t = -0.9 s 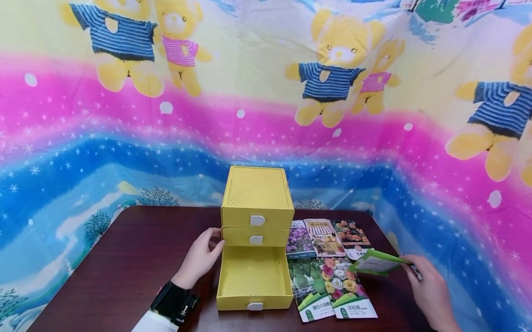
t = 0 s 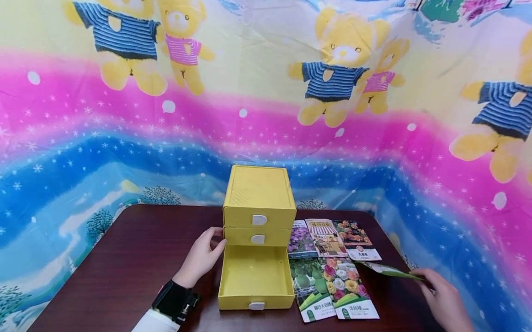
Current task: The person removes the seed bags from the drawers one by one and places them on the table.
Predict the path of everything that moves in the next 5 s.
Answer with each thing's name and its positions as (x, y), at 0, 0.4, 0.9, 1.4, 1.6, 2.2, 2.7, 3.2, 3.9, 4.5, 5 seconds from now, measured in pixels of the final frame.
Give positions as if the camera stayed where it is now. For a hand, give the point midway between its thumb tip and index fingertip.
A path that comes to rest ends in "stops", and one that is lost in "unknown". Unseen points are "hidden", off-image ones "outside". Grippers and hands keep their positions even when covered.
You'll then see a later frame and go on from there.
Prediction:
green zinnia seed bag: (389, 271) (387, 283) (385, 289) (385, 290) (385, 290) (388, 293) stops
left hand: (225, 236) (225, 236) (225, 236) (226, 237) (226, 236) (226, 236) (225, 237) (226, 236) (227, 237) (230, 263) (224, 283)
right hand: (414, 281) (412, 300) (411, 312) (403, 317) (398, 317) (389, 293) (364, 271) (334, 250) (301, 251) (281, 284) (282, 289)

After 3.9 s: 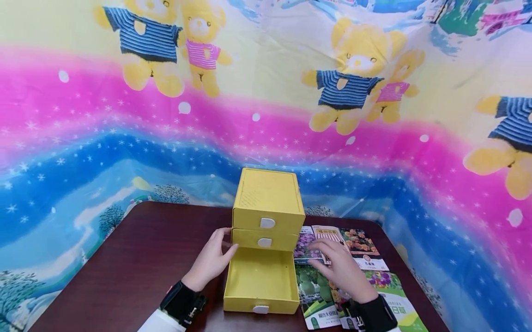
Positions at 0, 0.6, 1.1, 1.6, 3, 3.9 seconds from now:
yellow drawer with white handle: (261, 281) (261, 281) (262, 282) (262, 281) (262, 268) (263, 258)
left hand: (235, 238) (237, 264) (230, 283) (228, 280) (230, 260) (231, 243)
right hand: (308, 256) (286, 288) (287, 293) (290, 291) (295, 265) (293, 249)

